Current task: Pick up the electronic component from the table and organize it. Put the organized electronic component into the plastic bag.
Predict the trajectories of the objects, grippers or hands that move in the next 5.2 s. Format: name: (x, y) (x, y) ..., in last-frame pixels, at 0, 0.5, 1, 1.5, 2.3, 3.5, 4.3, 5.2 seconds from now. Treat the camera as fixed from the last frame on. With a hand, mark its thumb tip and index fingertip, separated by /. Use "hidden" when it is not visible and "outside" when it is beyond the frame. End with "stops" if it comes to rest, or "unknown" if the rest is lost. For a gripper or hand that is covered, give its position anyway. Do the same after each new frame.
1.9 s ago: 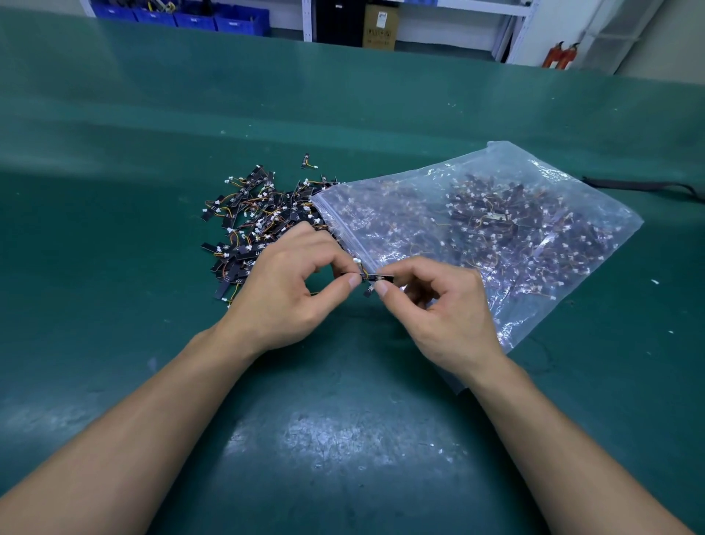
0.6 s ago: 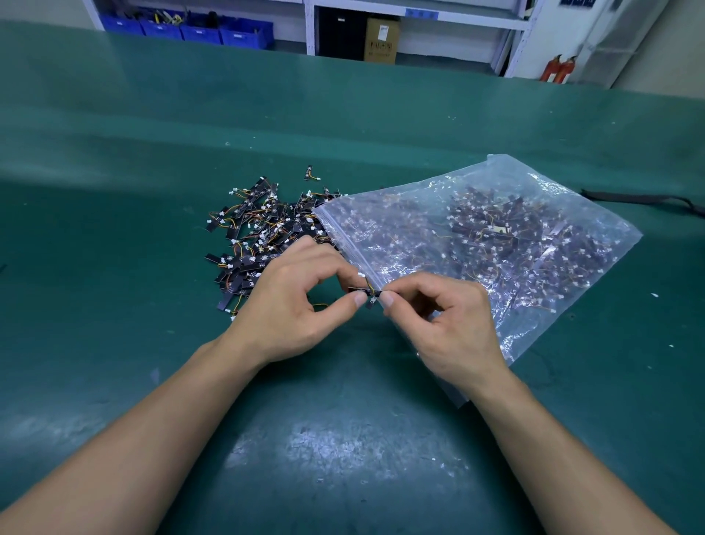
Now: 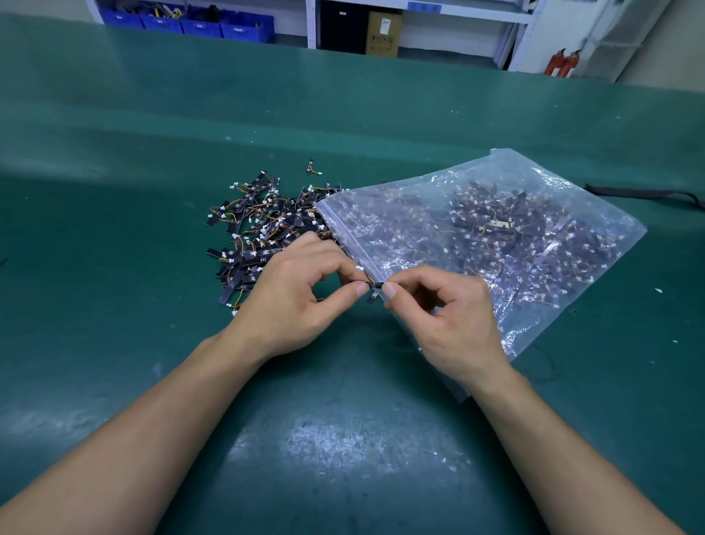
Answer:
clear plastic zip bag of components: (489, 245) (489, 245) (489, 245) (489, 245) (489, 245) (505, 241) (487, 246) (487, 246)
small black wired component: hidden hidden hidden hidden hidden hidden (330, 310) (367, 308)
left hand: (362, 284)/(360, 289) (365, 286)/(362, 290) (370, 288)/(363, 294) (370, 289)/(362, 294) (360, 288)/(355, 292) (414, 240)/(427, 228) (333, 295)/(331, 287) (367, 288)/(362, 292)
right hand: (385, 285)/(383, 290) (388, 291)/(386, 297) (389, 288)/(385, 294) (389, 288)/(386, 297) (380, 297)/(379, 292) (443, 264)/(436, 242) (398, 302)/(392, 281) (374, 301)/(378, 315)

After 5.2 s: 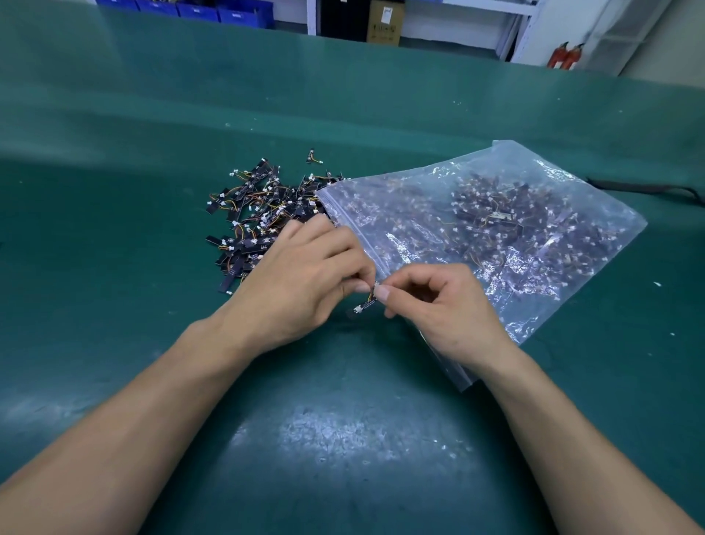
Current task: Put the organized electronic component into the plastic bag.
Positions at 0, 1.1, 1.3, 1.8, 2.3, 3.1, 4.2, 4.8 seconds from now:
small black wired component: (369, 297) (378, 277) (381, 274) (376, 273) stops
right hand: (375, 289)/(380, 303) (388, 278)/(387, 286) (389, 279)/(386, 280) (385, 281)/(381, 274) (384, 281)/(378, 276) (388, 281)/(385, 288) (381, 284)/(377, 279) (380, 287)/(376, 282)

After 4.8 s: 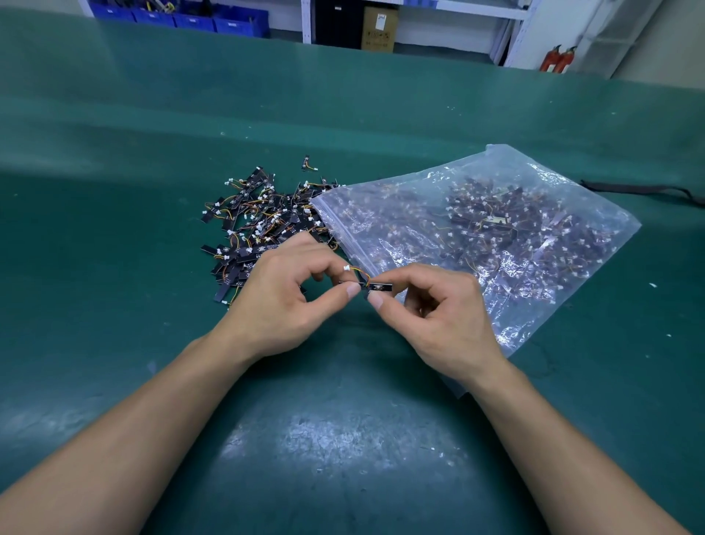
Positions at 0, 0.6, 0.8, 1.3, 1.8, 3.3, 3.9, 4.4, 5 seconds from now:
clear plastic zip bag of components: (484, 240) (484, 240) (484, 240) (484, 240) (484, 240) (484, 240) (487, 238) (500, 239) (498, 239)
small black wired component: (368, 285) (370, 287) (370, 285) (371, 285) (367, 285) (369, 289) (369, 285) (407, 264) hidden
left hand: (353, 282)/(348, 288) (355, 284)/(352, 285) (359, 287)/(354, 287) (359, 285)/(358, 284) (355, 286)/(352, 286) (358, 287)/(355, 290) (352, 285)/(347, 289) (399, 265)/(386, 277) (403, 257)/(394, 262)
right hand: (375, 294)/(371, 289) (378, 289)/(374, 292) (380, 288)/(376, 292) (382, 286)/(378, 292) (379, 287)/(373, 293) (379, 289)/(377, 292) (417, 278)/(405, 257) (432, 259)/(428, 234) (429, 262)/(423, 240)

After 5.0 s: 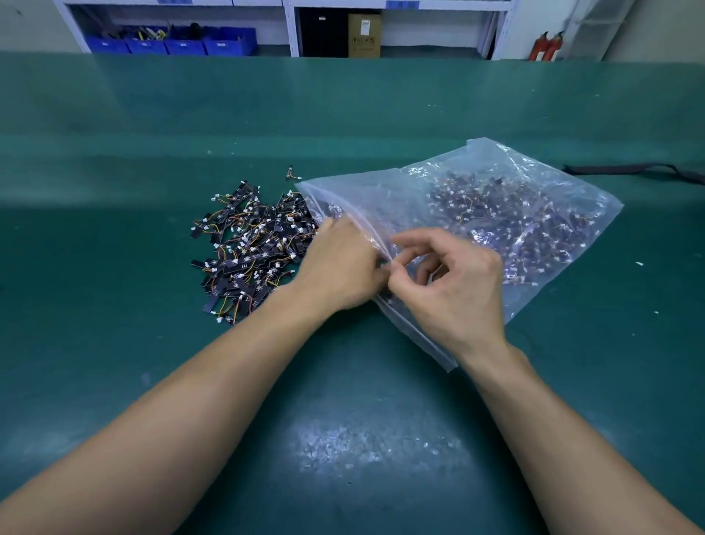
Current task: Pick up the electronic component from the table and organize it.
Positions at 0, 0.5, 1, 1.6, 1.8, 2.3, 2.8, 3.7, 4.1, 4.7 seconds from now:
small black wired component: hidden (345, 285) (337, 290) (349, 290) (354, 297) (358, 293) (355, 287) (354, 281) stops
left hand: (384, 256)/(376, 261) (329, 281)/(321, 274) (345, 304)/(323, 305) (336, 289)/(334, 290) (347, 295)/(345, 294) (349, 287)/(340, 294) (344, 281)/(340, 288) stops
right hand: (404, 258)/(395, 237) (370, 287)/(367, 288) (373, 285)/(370, 288) (362, 290)/(364, 287) (360, 294)/(362, 305) (364, 287)/(364, 296) (363, 287)/(363, 294) (360, 285)/(359, 286) (362, 285)/(360, 291) (364, 281)/(362, 282)

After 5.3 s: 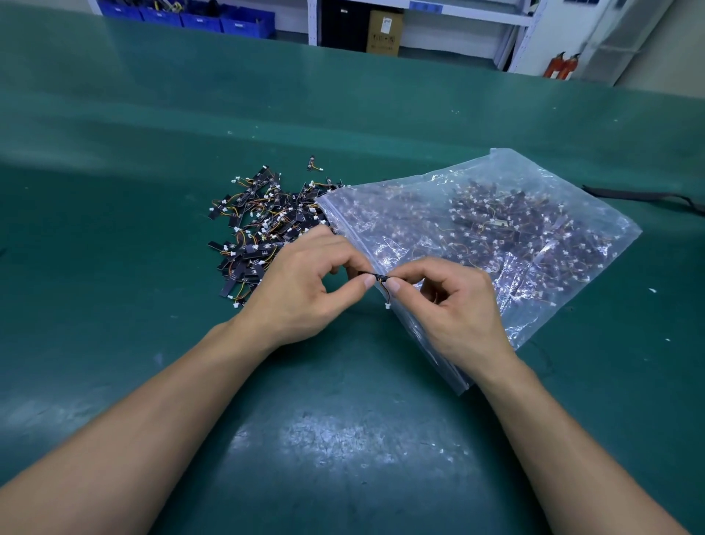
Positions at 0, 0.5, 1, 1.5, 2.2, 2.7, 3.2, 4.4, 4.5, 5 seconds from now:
small black wired component: (381, 279) (377, 281) (381, 295) (387, 280) (386, 281) (382, 278) (384, 279) (374, 271) (374, 272) hidden
left hand: (368, 275)/(364, 281) (373, 275)/(366, 280) (385, 288)/(375, 286) (376, 282)/(369, 287) (375, 279)/(369, 283) (372, 278)/(367, 279) (375, 278)/(368, 278) (360, 270)/(356, 272) (361, 270)/(359, 274) (418, 255)/(403, 267)
right hand: (391, 281)/(388, 286) (377, 297)/(378, 299) (385, 280)/(383, 283) (396, 275)/(396, 276) (395, 277)/(394, 282) (389, 279)/(385, 280) (387, 281)/(386, 277) (398, 296)/(397, 263) (412, 287)/(402, 263) (437, 260)/(441, 230)

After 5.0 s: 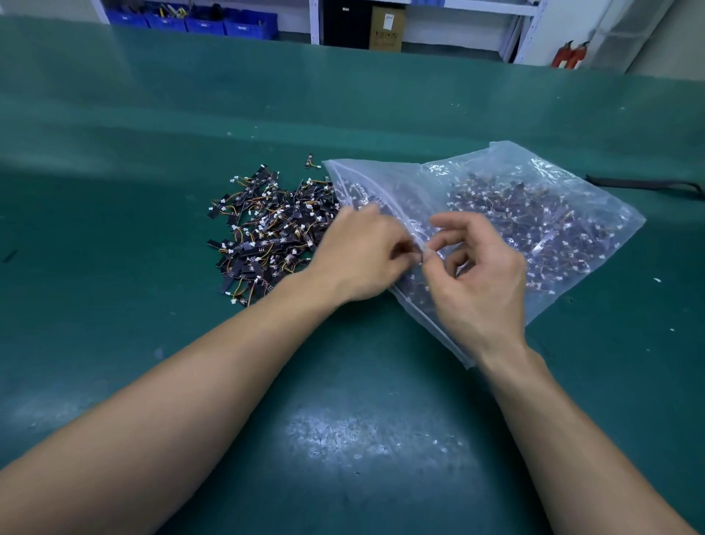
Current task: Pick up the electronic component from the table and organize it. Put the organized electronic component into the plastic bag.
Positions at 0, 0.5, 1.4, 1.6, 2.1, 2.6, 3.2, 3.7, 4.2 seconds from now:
small black wired component: hidden hidden (343, 278) (343, 278) (368, 271) (373, 278) stops
left hand: (412, 249)/(397, 261) (410, 241)/(410, 220) (360, 286)/(353, 271) (351, 288)/(330, 271) (351, 268)/(345, 274) (363, 274)/(355, 276) stops
right hand: (430, 253)/(432, 223) (429, 254)/(430, 228) (396, 276)/(397, 257) (397, 276)/(396, 257) (381, 280)/(381, 263) (374, 287)/(375, 276) (380, 283)/(379, 274) (375, 283)/(374, 269) (373, 279)/(372, 270)

